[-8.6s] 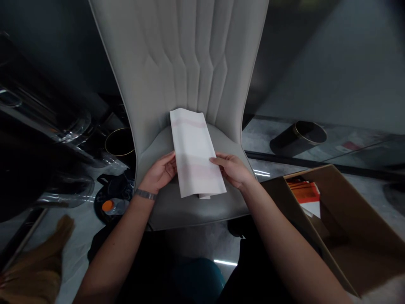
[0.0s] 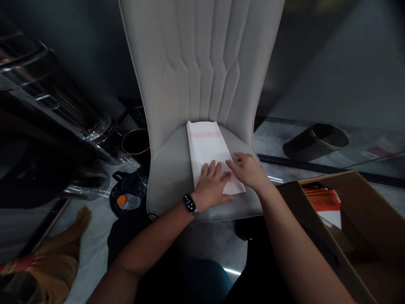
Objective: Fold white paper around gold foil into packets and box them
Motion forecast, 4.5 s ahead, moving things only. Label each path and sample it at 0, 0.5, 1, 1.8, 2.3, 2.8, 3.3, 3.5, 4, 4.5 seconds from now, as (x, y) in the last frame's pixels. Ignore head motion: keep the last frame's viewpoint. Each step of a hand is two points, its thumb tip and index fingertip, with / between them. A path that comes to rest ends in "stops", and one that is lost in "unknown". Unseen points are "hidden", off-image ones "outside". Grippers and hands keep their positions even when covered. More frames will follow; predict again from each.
stack of folded white papers with pink bands: (209, 154) (212, 157) (212, 160) (207, 161) (203, 162) (211, 160) (209, 165) (212, 171) (220, 176) (227, 178)
white paper sheet with red-bordered gold foil: hidden hidden hidden (208, 137) (308, 177) (342, 180) (270, 152) (250, 167) (245, 172) (248, 176)
left hand: (233, 198)/(229, 173) (235, 197)/(229, 173) (198, 159)/(188, 137) (212, 124)/(184, 89) (211, 145)/(197, 130) (211, 147)/(197, 139) (214, 143)/(207, 143) (218, 150)/(213, 149) (235, 146)/(232, 148) (233, 152)/(229, 149)
right hand: (225, 162)/(228, 156) (225, 165)/(229, 160) (221, 160)/(224, 158) (218, 146)/(213, 150) (260, 139)/(248, 141) (318, 132)/(332, 114) (285, 127)/(287, 122) (255, 140)/(250, 139) (252, 148)/(245, 147) (249, 150)/(242, 148)

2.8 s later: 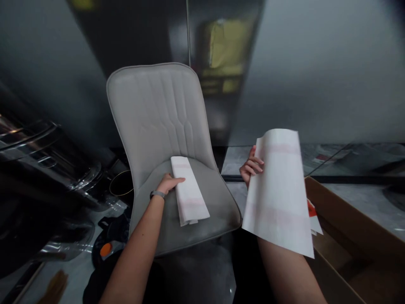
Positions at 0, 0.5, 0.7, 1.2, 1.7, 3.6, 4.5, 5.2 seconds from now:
stack of folded white papers with pink bands: (189, 190) (184, 195) (186, 199) (192, 203) (198, 203) (167, 140) (167, 135) (167, 135)
white paper sheet with red-bordered gold foil: (278, 191) (225, 177) (217, 191) (217, 197) (219, 200) (191, 197) (197, 204) (184, 209)
left hand: (186, 179)/(176, 174) (184, 177)/(182, 177) (188, 182)/(186, 181) (198, 177)/(200, 178) (199, 181)/(198, 179) (164, 145)/(154, 142) (159, 161)/(149, 156) (168, 191)/(172, 191)
right hand: (253, 158)/(255, 146) (227, 159)/(230, 155) (215, 169)/(212, 169) (217, 175)/(213, 175) (215, 177)/(210, 177) (190, 176)/(190, 173) (197, 184)/(198, 177) (187, 191)/(188, 186)

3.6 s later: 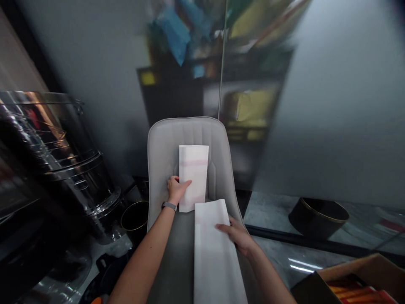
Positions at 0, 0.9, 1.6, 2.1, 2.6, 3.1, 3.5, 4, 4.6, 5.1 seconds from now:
white paper sheet with red-bordered gold foil: (216, 255) (223, 267) (207, 273) (209, 277) (203, 279) (200, 278) (202, 284) (205, 281) (199, 280) (203, 263)
left hand: (189, 182)/(180, 177) (182, 198)/(174, 191) (190, 240)/(192, 240) (187, 238)/(174, 226) (172, 249)/(165, 227) (156, 249)/(148, 226) (135, 287)/(152, 257) outside (131, 262)/(130, 266) (215, 293)/(207, 261)
right hand: (217, 225)/(215, 219) (223, 236)/(224, 225) (213, 247)/(213, 237) (200, 269)/(206, 246) (204, 269)/(206, 248) (254, 270)/(252, 266) (270, 295)/(257, 280) outside/(267, 297) (271, 303)/outside (266, 290)/outside

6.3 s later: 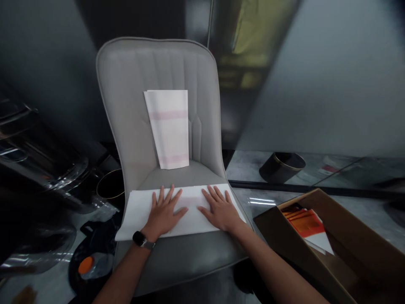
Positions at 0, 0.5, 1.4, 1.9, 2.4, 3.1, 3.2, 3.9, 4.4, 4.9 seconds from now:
left hand: (187, 207)/(181, 190) (185, 205)/(180, 188) (185, 204)/(181, 187) (185, 207)/(179, 191) (168, 215)/(163, 198) (166, 209)/(162, 193) (167, 208)/(163, 191) (168, 209)/(163, 193) (168, 212)/(163, 195) (168, 213)/(163, 196)
right hand: (198, 207)/(202, 190) (199, 204)/(207, 185) (200, 202)/(210, 184) (201, 205)/(210, 187) (201, 209)/(210, 191) (199, 203)/(211, 185) (200, 201)/(212, 183) (202, 203)/(212, 185) (202, 205)/(212, 187) (204, 206)/(214, 189)

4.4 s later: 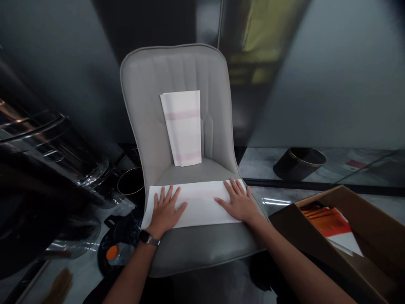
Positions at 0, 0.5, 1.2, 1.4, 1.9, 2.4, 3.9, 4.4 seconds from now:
left hand: (185, 204)/(179, 188) (184, 204)/(179, 190) (185, 206)/(179, 189) (183, 200)/(177, 184) (184, 198)/(177, 183) (183, 197)/(177, 182) (232, 198)/(230, 185) (205, 205)/(196, 189)
right hand: (217, 198)/(226, 182) (218, 199)/(227, 183) (217, 198)/(229, 182) (214, 195)/(229, 178) (212, 195)/(221, 178) (214, 195)/(222, 178) (230, 197)/(233, 182) (227, 199)/(234, 184)

